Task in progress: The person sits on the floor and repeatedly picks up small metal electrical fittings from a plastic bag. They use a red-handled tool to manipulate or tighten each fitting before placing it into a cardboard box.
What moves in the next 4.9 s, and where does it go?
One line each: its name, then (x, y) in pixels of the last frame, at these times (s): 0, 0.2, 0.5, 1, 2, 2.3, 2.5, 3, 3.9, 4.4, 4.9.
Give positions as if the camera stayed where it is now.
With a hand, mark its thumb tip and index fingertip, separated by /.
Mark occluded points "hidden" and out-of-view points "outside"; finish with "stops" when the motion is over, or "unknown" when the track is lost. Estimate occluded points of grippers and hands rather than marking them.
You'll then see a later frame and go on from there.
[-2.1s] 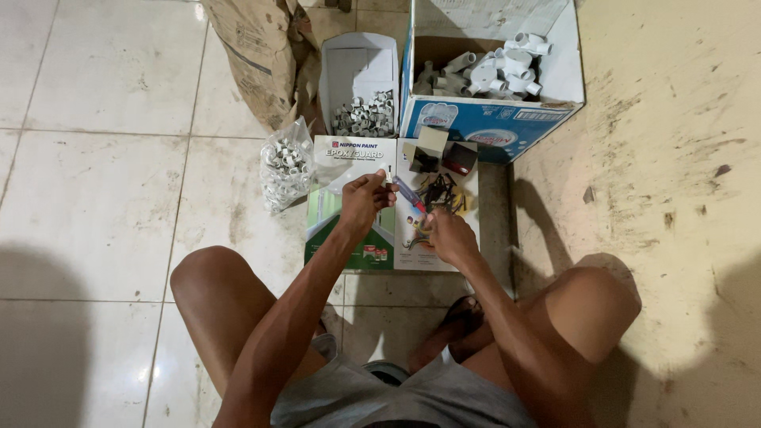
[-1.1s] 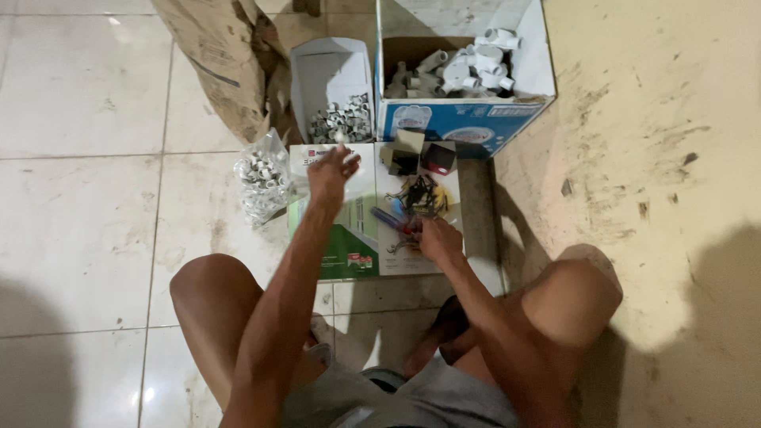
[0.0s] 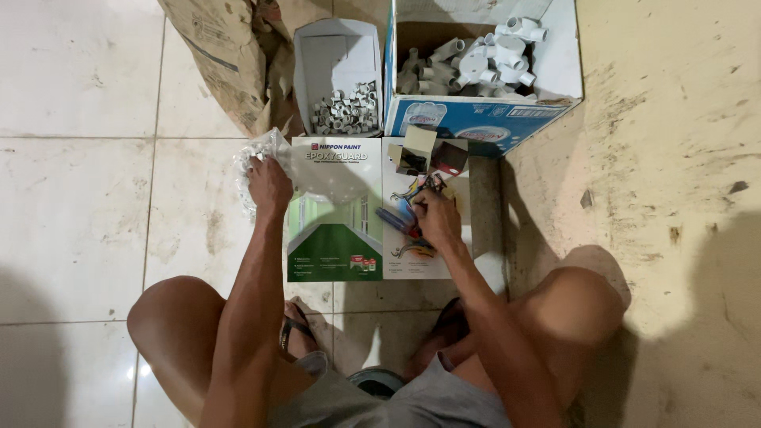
screwdriver with translucent blue and red handle: (401, 225) (401, 225) (401, 225) (401, 225) (401, 225) (401, 225) (401, 225) (401, 225) (400, 223) (397, 194) (407, 184)
small white cable clip: hidden hidden hidden hidden (361, 180) (387, 205) (393, 210) (396, 212) (378, 200) (382, 192) (381, 191)
small dark nail: hidden hidden hidden hidden (420, 196) (411, 206) (409, 209) (403, 213) (385, 199) hidden hidden
left hand: (276, 173)/(268, 164) (275, 174)/(271, 165) (270, 175)/(258, 154) (266, 177)/(262, 173) (364, 185)/(366, 170) (393, 210)/(396, 200) (397, 217)/(395, 204) (403, 215)/(402, 206) (387, 198)/(382, 194) stops
right hand: (415, 206)/(416, 200) (413, 210)/(415, 202) (416, 208)/(418, 200) (426, 213)/(427, 207) (424, 203)/(422, 196) (415, 210)/(424, 197) (413, 210)/(420, 206) (403, 213)/(404, 211) (421, 243)/(424, 245) (420, 229)/(418, 226) (422, 220)/(419, 220)

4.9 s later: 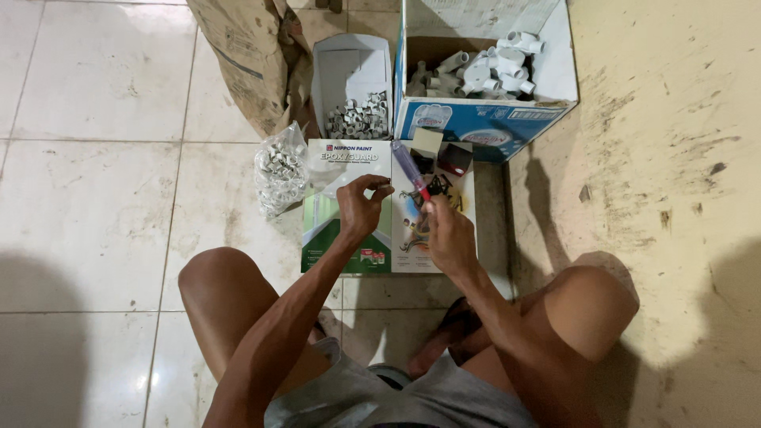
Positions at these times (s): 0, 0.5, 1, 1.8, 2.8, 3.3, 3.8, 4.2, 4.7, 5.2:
screwdriver with translucent blue and red handle: (414, 176) (400, 182) (401, 185) (400, 187) (418, 192) (414, 191) (414, 189) (407, 227) (404, 232) (404, 234)
small white cable clip: (390, 184) (392, 190) (391, 187) (389, 185) (383, 186) (384, 188) (387, 193) (365, 196) (340, 146) hidden
left hand: (393, 187)/(388, 184) (395, 191)/(392, 189) (395, 188)/(391, 185) (392, 186)/(387, 183) (381, 177)/(382, 187) (382, 180)/(382, 188) (391, 191)/(387, 189) (363, 200)/(364, 203) (346, 144)/(334, 146) (282, 177)/(282, 174)
right hand: (428, 207)/(425, 209) (423, 211)/(422, 215) (419, 215)/(418, 224) (422, 215)/(421, 223) (437, 205)/(433, 222) (434, 208)/(433, 223) (435, 206)/(430, 219) (429, 228)/(429, 236) (434, 240)/(436, 235) (431, 233)/(431, 225)

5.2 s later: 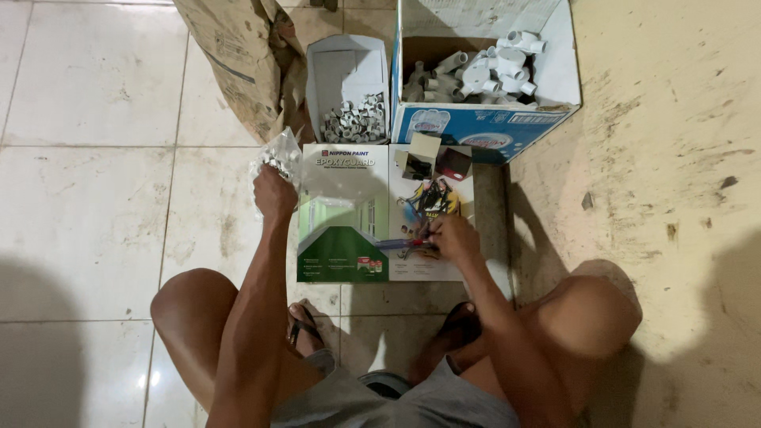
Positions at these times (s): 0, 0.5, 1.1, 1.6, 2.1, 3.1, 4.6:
small white cable clip: hidden hidden (287, 165) (380, 179) (401, 198) (404, 208) (392, 199)
small dark nail: hidden hidden hidden (425, 199) (413, 205) (409, 210) (400, 197)
left hand: (277, 184)/(277, 181) (285, 192)/(283, 188) (300, 164)/(289, 167) (383, 180)/(386, 175) (402, 196)/(405, 199) (414, 214)/(410, 214) (391, 198)/(395, 208)
right hand: (430, 240)/(430, 231) (449, 222)/(459, 214) (433, 229)/(450, 208) (433, 200)/(428, 197) (423, 206)/(418, 202) (416, 210)/(410, 207) (426, 232)/(429, 245)

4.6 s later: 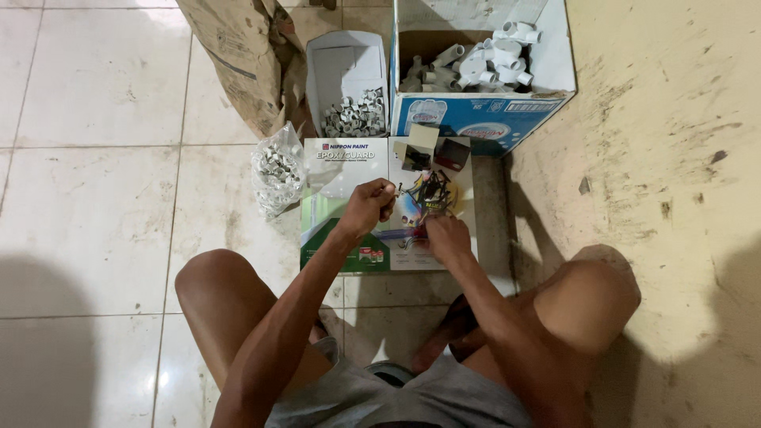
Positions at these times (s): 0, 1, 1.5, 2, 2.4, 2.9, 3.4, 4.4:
screwdriver with translucent blue and red handle: (404, 233) (404, 173) (404, 170) (402, 173) (405, 179) (413, 165) (417, 165) (420, 179)
small white cable clip: (391, 189) (380, 181) (377, 181) (375, 182) (377, 180) (377, 180) (377, 181) (372, 174)
small dark nail: (400, 187) (387, 180) (384, 179) (382, 181) (385, 178) (385, 179) (384, 183) (379, 172)
left hand: (390, 187)/(394, 198) (378, 178)/(382, 189) (376, 177)/(379, 189) (373, 178)/(377, 190) (376, 177)/(380, 187) (376, 176)/(380, 189) (377, 177)/(380, 186) (370, 170)/(378, 181)
right hand: (426, 221)/(429, 234) (425, 208)/(417, 212) (429, 203)/(420, 212) (425, 206)/(417, 211) (424, 207)/(419, 212) (435, 201)/(426, 206) (434, 199)/(426, 206) (436, 209)/(426, 214)

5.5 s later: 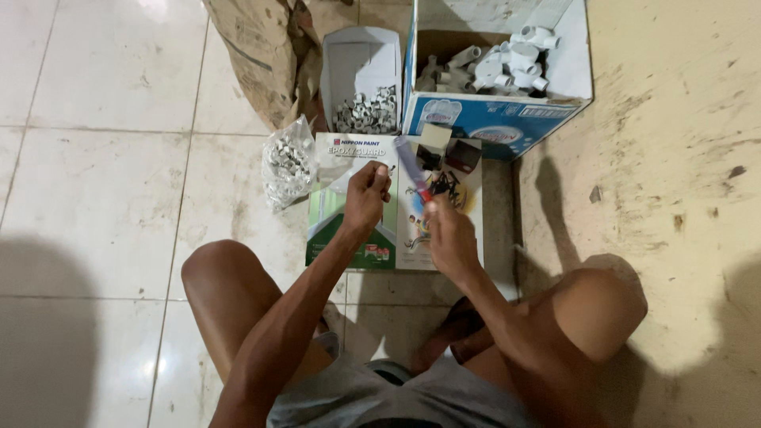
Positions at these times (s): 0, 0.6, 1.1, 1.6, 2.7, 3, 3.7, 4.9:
screwdriver with translucent blue and red handle: (414, 170) (410, 221) stops
small white cable clip: (384, 171) (386, 179) (396, 215) (396, 214) hidden hidden hidden hidden
small white cable clip: hidden hidden hidden hidden hidden hidden (284, 158) (404, 191)
small dark nail: (392, 169) (385, 168) (400, 212) (401, 209) hidden hidden hidden hidden
left hand: (381, 167)/(388, 179) (380, 173)/(386, 185) (395, 210)/(397, 219) (394, 208)/(395, 216) (297, 182)/(297, 177) (303, 184)/(298, 179) (292, 167)/(295, 160) (410, 191)/(407, 187)
right hand: (431, 209)/(425, 214) (428, 222)/(432, 223) (406, 203)/(401, 194) (401, 200)/(403, 201) (433, 193)/(432, 191) (451, 206)/(449, 201) (418, 201)/(422, 199) (433, 184)/(428, 181)

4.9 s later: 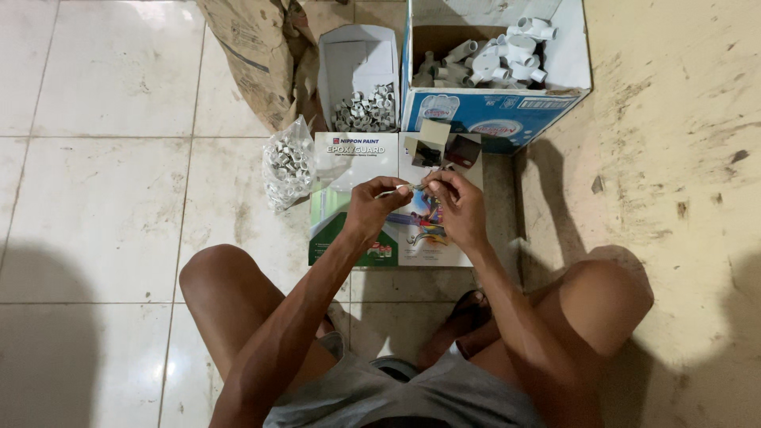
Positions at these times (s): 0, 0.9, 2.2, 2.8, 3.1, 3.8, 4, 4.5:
screwdriver with translucent blue and red handle: (411, 220) (411, 220) (411, 220) (411, 220) (410, 220) (416, 173) (402, 183) (395, 195)
small white cable clip: (404, 189) (408, 195) (404, 194) (399, 185) (387, 184) (381, 186) (380, 185) (373, 184)
small dark nail: (419, 187) (413, 191) (409, 191) (406, 182) (395, 182) (387, 181) (387, 182) hidden
left hand: (410, 189)/(407, 185) (410, 194)/(408, 189) (405, 192)/(409, 203) (398, 183)/(404, 196) (386, 181)/(390, 194) (377, 180)/(381, 190) stops
right hand: (432, 181)/(428, 178) (421, 187)/(414, 184) (409, 201)/(410, 198) (412, 197)/(425, 188) (440, 229)/(440, 218) (432, 203)/(423, 203) (426, 213)/(421, 215) (414, 219)/(421, 221)

